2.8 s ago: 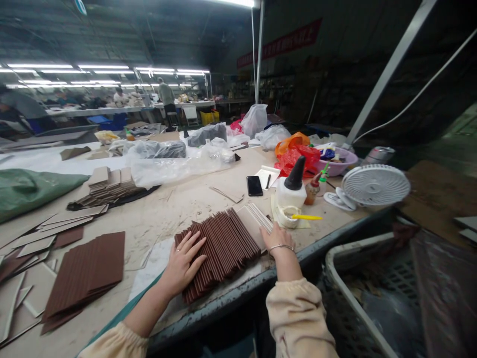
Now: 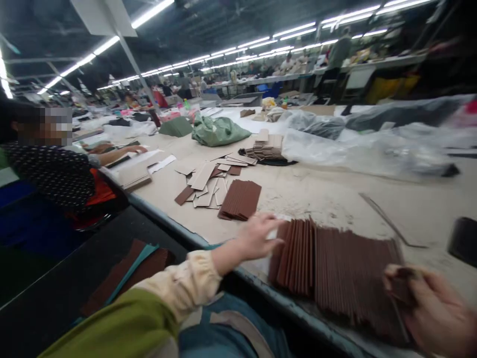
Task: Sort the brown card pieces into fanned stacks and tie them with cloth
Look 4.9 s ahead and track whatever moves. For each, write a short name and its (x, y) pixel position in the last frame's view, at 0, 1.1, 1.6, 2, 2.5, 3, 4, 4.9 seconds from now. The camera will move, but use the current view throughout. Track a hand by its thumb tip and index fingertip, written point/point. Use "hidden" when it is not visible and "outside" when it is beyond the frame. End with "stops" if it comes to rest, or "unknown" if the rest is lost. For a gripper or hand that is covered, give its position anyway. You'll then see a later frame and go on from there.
teal cloth strip: hidden (262, 297) hidden outside outside outside outside outside
short brown cloth strip: (402, 285) hidden (391, 282) (459, 302) outside outside (443, 308) (452, 281)
left hand: (288, 245)/(287, 225) (216, 265)/(207, 267) (278, 262)/(273, 269) (456, 294)/(416, 284) (423, 299)/(424, 291) (462, 311)/(440, 299) (474, 288)/(475, 266) (442, 238)/(437, 235)

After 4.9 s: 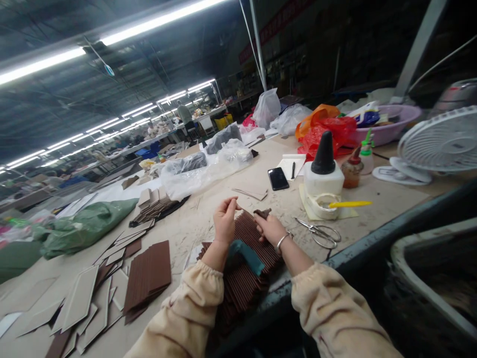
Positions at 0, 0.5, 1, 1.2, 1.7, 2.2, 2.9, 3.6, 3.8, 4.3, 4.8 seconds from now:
teal cloth strip: (247, 255) (239, 269) (259, 226) (255, 228) (243, 241) (248, 233) (241, 242) (248, 233) (251, 231) (252, 231) (244, 241)
short brown cloth strip: (262, 214) (251, 220) hidden hidden hidden hidden (253, 218) (254, 217) (254, 217) (259, 216) (250, 223)
left hand: (236, 202)/(239, 199) (227, 263)/(233, 266) (279, 217)/(281, 220) (270, 212)/(272, 206) (231, 313)/(230, 275) (227, 261)/(226, 241) (216, 228)/(221, 229) (246, 201)/(246, 205) (252, 208)/(250, 217) (257, 237)/(257, 236) (250, 226)/(255, 224)
right hand: (254, 216)/(254, 223) (249, 225)/(248, 232) (249, 234)/(245, 236) (246, 228)/(249, 236) (247, 223)/(246, 231) (252, 216)/(250, 225) (255, 213)/(251, 221) (256, 211)/(253, 220) (254, 213)/(252, 222) (260, 213)/(257, 221) (260, 238)/(255, 241)

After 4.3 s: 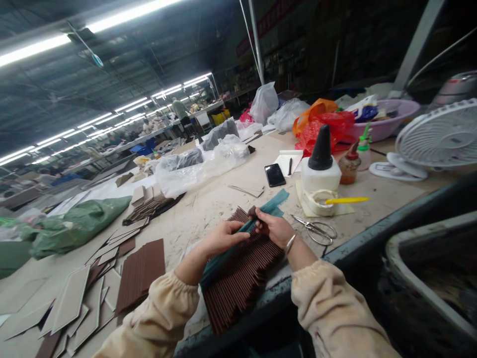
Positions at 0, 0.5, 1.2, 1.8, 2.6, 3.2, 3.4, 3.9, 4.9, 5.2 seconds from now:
teal cloth strip: (246, 229) (238, 239) (239, 226) (240, 238) (265, 221) (256, 207) (256, 207) (262, 225) (248, 215) (245, 220)
short brown cloth strip: (253, 213) (245, 220) (245, 219) (242, 235) hidden hidden hidden hidden hidden hidden
left hand: (252, 235)/(252, 233) (245, 223)/(250, 221) (247, 224)/(250, 225) (224, 244)/(225, 250) (247, 239)/(246, 245) (250, 224)/(253, 230) (250, 222)/(254, 225) (246, 222)/(250, 221) (242, 226)/(244, 211) (240, 228)/(240, 213)
right hand: (255, 209)/(252, 218) (255, 235)/(250, 238) (253, 223)/(243, 221) (273, 215)/(276, 222) (275, 209)/(276, 219) (251, 223)/(251, 219) (248, 231)/(239, 226) (239, 227)/(236, 227) (247, 236)/(246, 238) (248, 234)/(246, 239)

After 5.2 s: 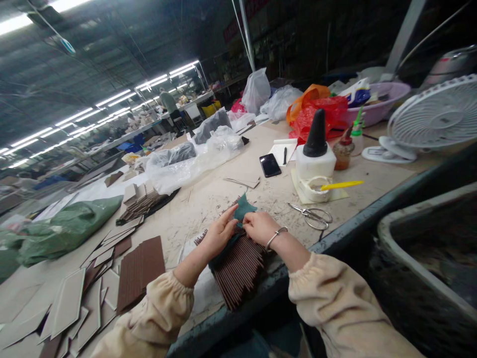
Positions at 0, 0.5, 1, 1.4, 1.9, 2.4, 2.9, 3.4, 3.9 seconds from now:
teal cloth strip: (243, 211) (249, 210) (250, 217) (244, 242) (241, 221) (244, 270) (254, 272) (255, 257) (256, 245)
short brown cloth strip: hidden hidden hidden (262, 212) (266, 233) (272, 231) (260, 240) (261, 243) (261, 247)
left hand: (238, 219)/(237, 205) (238, 227)/(243, 209) (240, 219)/(241, 207) (265, 195)/(268, 197) (249, 234)/(254, 230) (249, 238)/(256, 237) (250, 237)/(254, 239) (248, 231)/(251, 231) (243, 229)/(249, 229)
right hand: (246, 224)/(244, 230) (251, 227)/(250, 231) (254, 230)/(252, 235) (252, 234)/(255, 242) (248, 235)/(252, 240) (250, 239)/(251, 237) (257, 239)/(257, 240) (250, 228)/(251, 230) (256, 227)/(255, 232)

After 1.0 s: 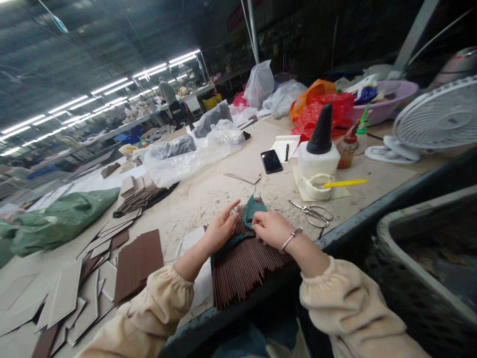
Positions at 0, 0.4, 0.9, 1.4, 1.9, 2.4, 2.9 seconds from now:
teal cloth strip: (250, 213) (245, 238) (241, 217) (244, 266) (254, 268) (255, 252) (256, 241)
short brown cloth strip: hidden (263, 208) (266, 230) (273, 227) (261, 236) (261, 239) (262, 243)
left hand: (241, 215)/(241, 202) (267, 191)/(270, 193) (250, 229)/(254, 226) (249, 234)/(257, 233) (250, 233)/(254, 235) (248, 227)/(251, 227) (243, 224)/(249, 225)
right hand: (254, 226)/(252, 230) (252, 230)/(255, 238) (249, 231)/(252, 236) (251, 235)/(251, 233) (257, 235)/(257, 236) (251, 224)/(251, 226) (256, 223)/(255, 228)

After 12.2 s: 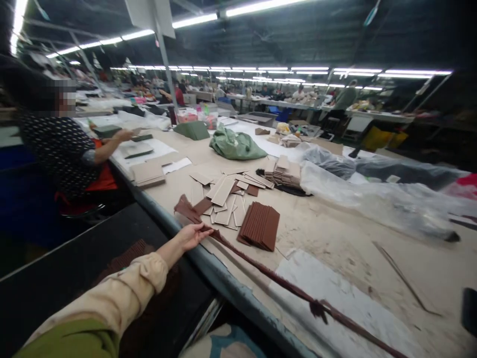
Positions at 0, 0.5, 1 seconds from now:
long knotted brown cloth strip: (317, 307) (294, 267) (295, 265)
left hand: (203, 222)/(206, 222) (196, 222)/(190, 225) (263, 216)/(251, 213)

